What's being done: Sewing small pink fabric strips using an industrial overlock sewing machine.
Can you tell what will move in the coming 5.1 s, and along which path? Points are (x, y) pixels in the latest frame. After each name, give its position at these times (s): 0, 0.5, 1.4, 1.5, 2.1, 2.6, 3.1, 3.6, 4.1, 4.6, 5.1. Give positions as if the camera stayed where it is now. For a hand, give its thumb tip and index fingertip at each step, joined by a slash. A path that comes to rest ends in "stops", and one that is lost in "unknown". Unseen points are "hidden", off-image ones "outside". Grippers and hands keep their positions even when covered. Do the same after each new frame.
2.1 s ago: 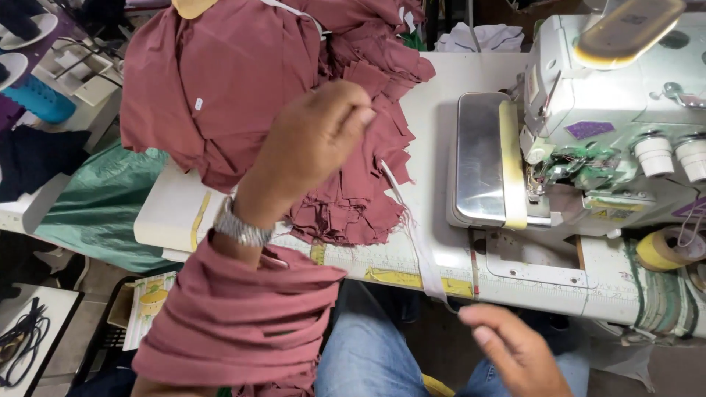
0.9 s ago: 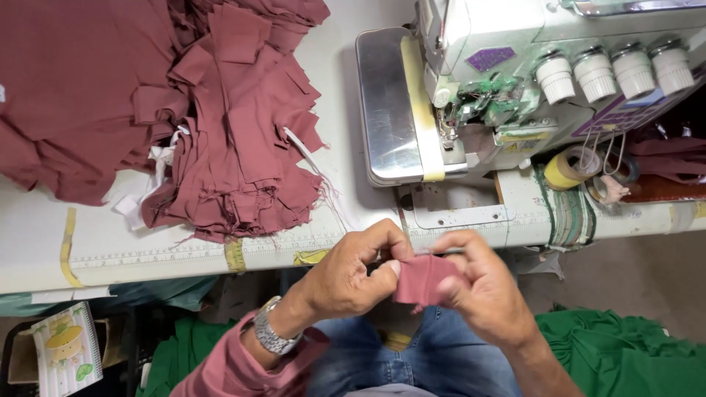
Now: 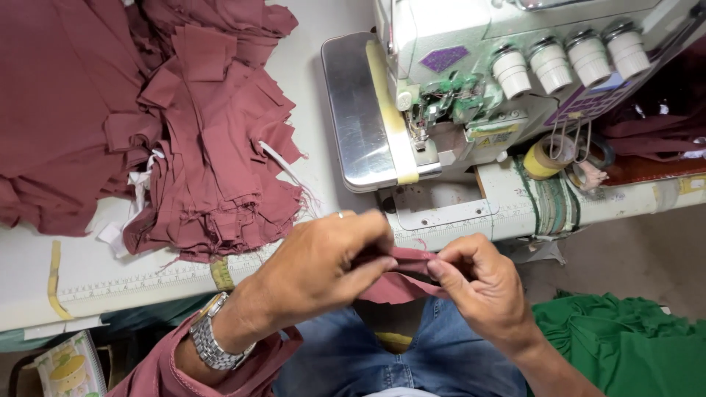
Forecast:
pink fabric strip loop: (402, 273) (415, 172) (420, 203) (421, 204) (420, 197) (416, 186) (407, 169) (421, 202) (395, 181) (417, 246) outside
left hand: (390, 256)/(374, 254) (385, 99)/(378, 82) (386, 186)/(426, 166) (383, 189)/(424, 166) (384, 192)/(421, 165) (391, 193)/(417, 171) (395, 194)/(417, 178) (377, 202)/(424, 176) (356, 98)/(345, 106) (342, 233)/(351, 234) outside
right hand: (434, 267)/(438, 264) (444, 173)/(440, 156) (426, 249)/(411, 248) (425, 243)/(411, 242) (417, 242)/(407, 236) (416, 208)/(405, 211) (419, 195)/(411, 194) (425, 249)/(406, 238) (390, 205)/(369, 211) (489, 228)/(484, 235) (442, 317)/(427, 309)

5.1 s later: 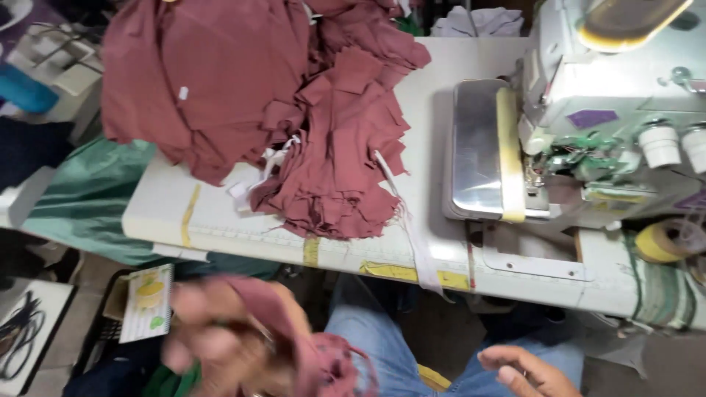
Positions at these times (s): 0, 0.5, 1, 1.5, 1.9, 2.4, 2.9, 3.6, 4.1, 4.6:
pink fabric strip loop: hidden hidden (446, 296) (473, 318) (481, 321) (492, 313) (472, 291) (510, 232) (518, 243) (519, 234)
left hand: (219, 373)/(272, 358) (355, 177)/(357, 179) (462, 272)/(470, 270) (488, 311)/(482, 301) (470, 286)/(474, 284) (465, 296)/(450, 289) (474, 261)/(473, 240) (500, 140)/(499, 133) (500, 209)/(543, 205) (504, 208)/(540, 204)
right hand: (500, 367)/(483, 354) (464, 349)/(449, 334) (468, 285)/(459, 255) (476, 307)/(484, 285) (492, 312)/(486, 304) (488, 334)/(502, 299) (506, 299)/(508, 293) (529, 243)/(525, 235) (511, 285)/(500, 275) (511, 266)/(491, 257)

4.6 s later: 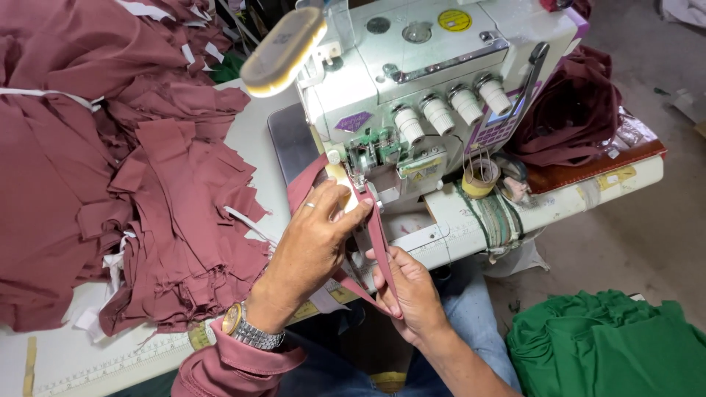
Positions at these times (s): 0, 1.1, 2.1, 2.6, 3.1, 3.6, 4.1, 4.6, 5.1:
pink fabric strip loop: (373, 229) (374, 229) (372, 221) (321, 246) hidden hidden hidden hidden hidden
pink fabric strip loop: hidden hidden hidden hidden hidden hidden (334, 291) (365, 322) (361, 340)
left hand: (345, 216)/(368, 201) (346, 222)/(369, 202) (339, 212)/(347, 199) (259, 207)/(262, 217) unknown
right hand: (384, 256)/(368, 256) (379, 240)/(367, 244) (379, 251)/(366, 254) (365, 251)/(356, 261) (445, 293)/(436, 296) (397, 330)/(382, 322) (344, 294)/(338, 276) (370, 309)/(375, 292) (384, 318)/(387, 324)

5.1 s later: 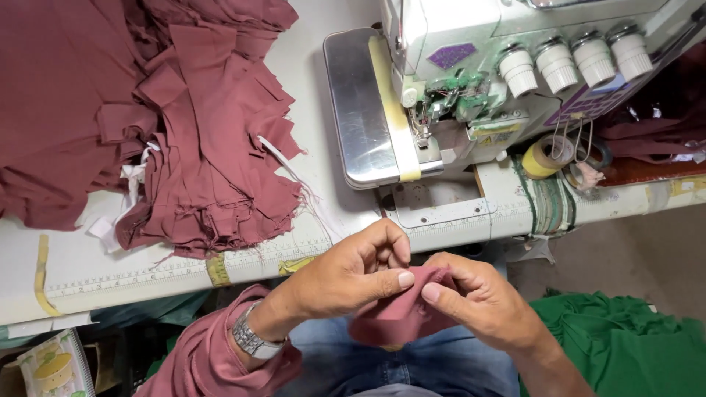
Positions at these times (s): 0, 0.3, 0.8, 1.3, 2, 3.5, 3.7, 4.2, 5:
pink fabric strip loop: (402, 309) (427, 293) (416, 276) (408, 220) (432, 196) (424, 198) (423, 193) (424, 169) (423, 189)
left hand: (411, 278)/(403, 266) (404, 287)/(386, 287) (401, 274)/(379, 276) (401, 153)/(395, 133) (414, 171)/(435, 163) (388, 188)/(432, 160) (390, 186)/(430, 161) (402, 190)/(434, 166) (401, 183)/(434, 161)
right hand: (427, 290)/(426, 296) (433, 307)/(434, 283) (440, 289)/(438, 292) (453, 205)/(437, 188) (437, 224)/(425, 219) (428, 222)/(414, 220) (426, 208)/(413, 207) (432, 187)/(425, 186) (420, 218)/(396, 221)

